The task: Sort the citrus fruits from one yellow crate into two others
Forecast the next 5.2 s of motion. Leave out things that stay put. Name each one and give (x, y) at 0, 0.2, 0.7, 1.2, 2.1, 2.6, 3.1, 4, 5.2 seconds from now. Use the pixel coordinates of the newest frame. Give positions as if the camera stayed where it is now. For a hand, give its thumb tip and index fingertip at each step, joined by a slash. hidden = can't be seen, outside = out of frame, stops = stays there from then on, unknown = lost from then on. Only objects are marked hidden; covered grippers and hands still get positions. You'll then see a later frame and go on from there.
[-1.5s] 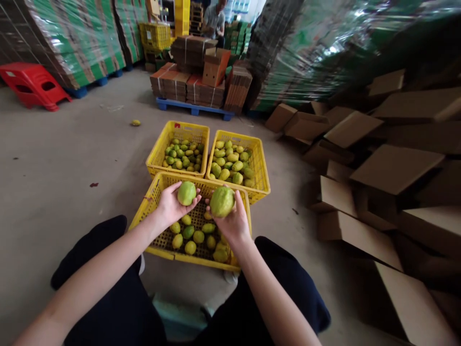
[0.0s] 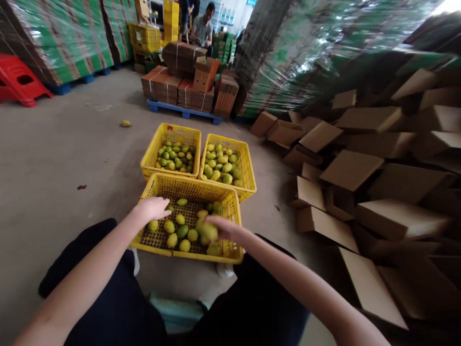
yellow citrus fruit with brown spots: (180, 219) (180, 219) (180, 219) (180, 219) (226, 193) (227, 192) (225, 191) (209, 190) (208, 192)
bumpy dark green and yellow citrus fruit: (182, 232) (182, 232) (182, 232) (182, 232) (182, 232) hidden hidden (188, 187) (188, 194)
left hand: (171, 211)/(168, 206) (170, 212)/(168, 206) (160, 212)/(164, 213) unknown

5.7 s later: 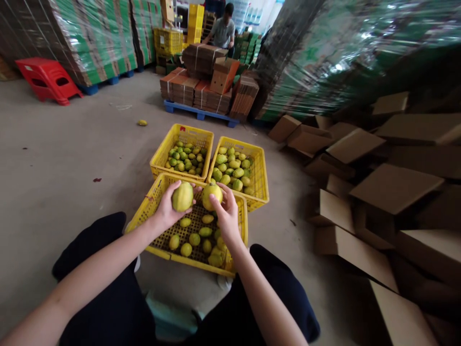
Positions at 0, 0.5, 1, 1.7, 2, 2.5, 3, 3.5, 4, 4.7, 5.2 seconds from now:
yellow citrus fruit with brown spots: (211, 197) (200, 191) (196, 196) (198, 199) (196, 202) (192, 204) (199, 205) (187, 204) (188, 200) (196, 199) (195, 204)
bumpy dark green and yellow citrus fruit: (182, 197) (184, 201) (190, 208) (219, 203) (219, 205) (214, 210) (221, 210) (214, 216) (219, 209) (220, 210) (222, 215)
left hand: (183, 180)/(193, 184) (182, 184)/(190, 187) (190, 191)/(196, 190) (203, 213)/(199, 189) (201, 216)/(199, 192) (192, 189)/(197, 198) (197, 200)/(203, 192) (190, 187)/(194, 192) (189, 185)/(194, 181) (197, 186)/(203, 182) (198, 187)/(201, 191)
right hand: (210, 194)/(214, 185) (196, 199)/(202, 184) (182, 215)/(194, 197) (212, 206)/(223, 191) (211, 209)/(220, 192) (216, 202)/(212, 204) (220, 202)/(219, 199) (222, 202)/(214, 202) (227, 195)/(218, 191) (228, 196)/(223, 191) (226, 194)/(222, 197)

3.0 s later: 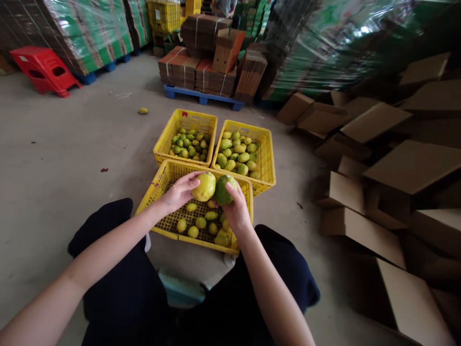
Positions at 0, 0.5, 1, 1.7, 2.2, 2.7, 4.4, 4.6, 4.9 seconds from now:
yellow citrus fruit with brown spots: (204, 186) (192, 187) (193, 183) (201, 183) (200, 188) (190, 198) (180, 176) (169, 176) (161, 177)
bumpy dark green and yellow citrus fruit: (225, 189) (219, 196) (224, 189) (223, 191) (225, 194) (225, 208) (201, 221) (192, 196) hidden
left hand: (202, 181)/(207, 174) (194, 171)/(199, 175) (193, 169)/(198, 164) (201, 170)/(207, 165) (203, 170)/(206, 174) (198, 170)/(196, 183) (179, 167)/(182, 159) (167, 167)/(169, 160) (159, 168)/(161, 161)
right hand: (225, 183)/(223, 181) (227, 184)/(219, 184) (233, 177)/(223, 173) (233, 179)/(228, 174) (231, 176)/(227, 180) (223, 186)/(223, 198) (203, 202)/(204, 208) (197, 178)/(197, 184) (190, 168)/(192, 167)

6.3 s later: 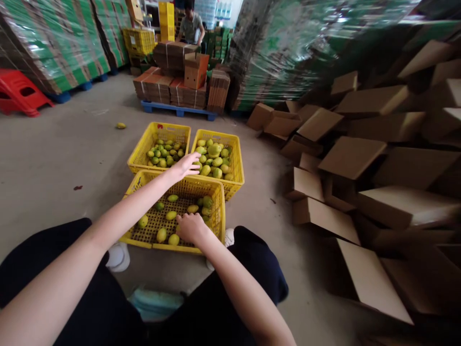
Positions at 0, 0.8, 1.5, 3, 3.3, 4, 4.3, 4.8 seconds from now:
oval yellowish citrus fruit: (171, 215) (171, 215) (180, 204) (221, 176) (215, 176) (180, 171) (180, 169) (181, 174)
smooth yellow-green citrus fruit: (192, 232) (192, 232) (192, 232) hidden (187, 197) (162, 172) (166, 172) (167, 175)
left hand: (199, 154)/(201, 156) (168, 217)/(166, 214) (183, 208)/(179, 204) unknown
right hand: (178, 231)/(179, 221) (200, 207)/(201, 198) (197, 197)/(201, 189) (217, 173)/(219, 172) (210, 170)/(216, 171) (174, 180)/(183, 163) (176, 179)/(183, 160) (179, 171)/(184, 167)

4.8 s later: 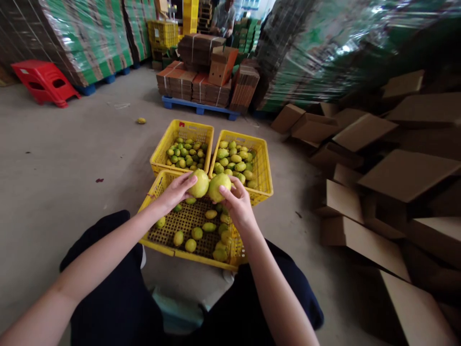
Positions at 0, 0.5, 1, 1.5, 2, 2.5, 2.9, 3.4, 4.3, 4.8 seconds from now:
oval yellowish citrus fruit: (220, 187) (222, 193) (224, 194) (220, 197) (225, 192) (221, 193) (216, 190) (208, 188) (192, 184) (194, 189)
smooth yellow-green citrus fruit: (198, 184) (190, 184) (191, 186) (196, 188) (193, 187) (192, 188) (196, 193) (199, 193) (224, 190) (220, 193)
left hand: (198, 176)/(201, 174) (190, 169)/(197, 175) (192, 174)/(199, 174) (193, 178)/(202, 173) (196, 172)/(197, 178) (190, 175)/(201, 175) (197, 180)/(201, 178) (197, 184)/(201, 182) (192, 170)/(200, 170) (192, 177)/(197, 167)
right hand: (219, 185)/(221, 179) (233, 177)/(214, 180) (234, 181)/(223, 180) (227, 182)/(221, 184) (229, 181)/(226, 179) (229, 179)/(219, 179) (218, 183)/(215, 179) (189, 198)/(196, 185) (233, 179)/(223, 176) (224, 180)/(223, 180)

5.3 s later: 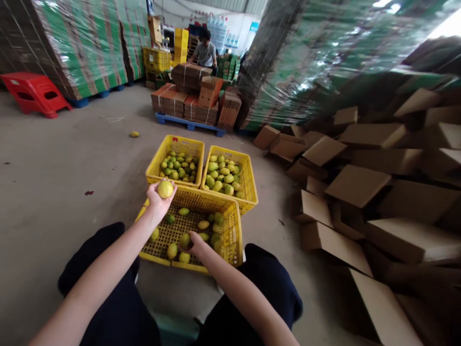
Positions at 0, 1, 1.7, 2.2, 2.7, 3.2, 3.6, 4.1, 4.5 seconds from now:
oval yellowish citrus fruit: (165, 189) (175, 233) hidden hidden hidden hidden hidden hidden hidden
elongated green citrus fruit: (203, 236) (203, 236) (203, 236) (203, 236) (203, 236) (203, 236) (200, 234) (224, 228) (266, 219)
left hand: (160, 183)/(162, 177) (178, 220)/(180, 219) unknown
right hand: (188, 215)/(192, 219) (189, 227)/(182, 220) (199, 260)/(197, 249) (214, 216)/(219, 214) (214, 242)/(210, 240) (203, 245)/(202, 239) (202, 241)/(197, 234) unknown

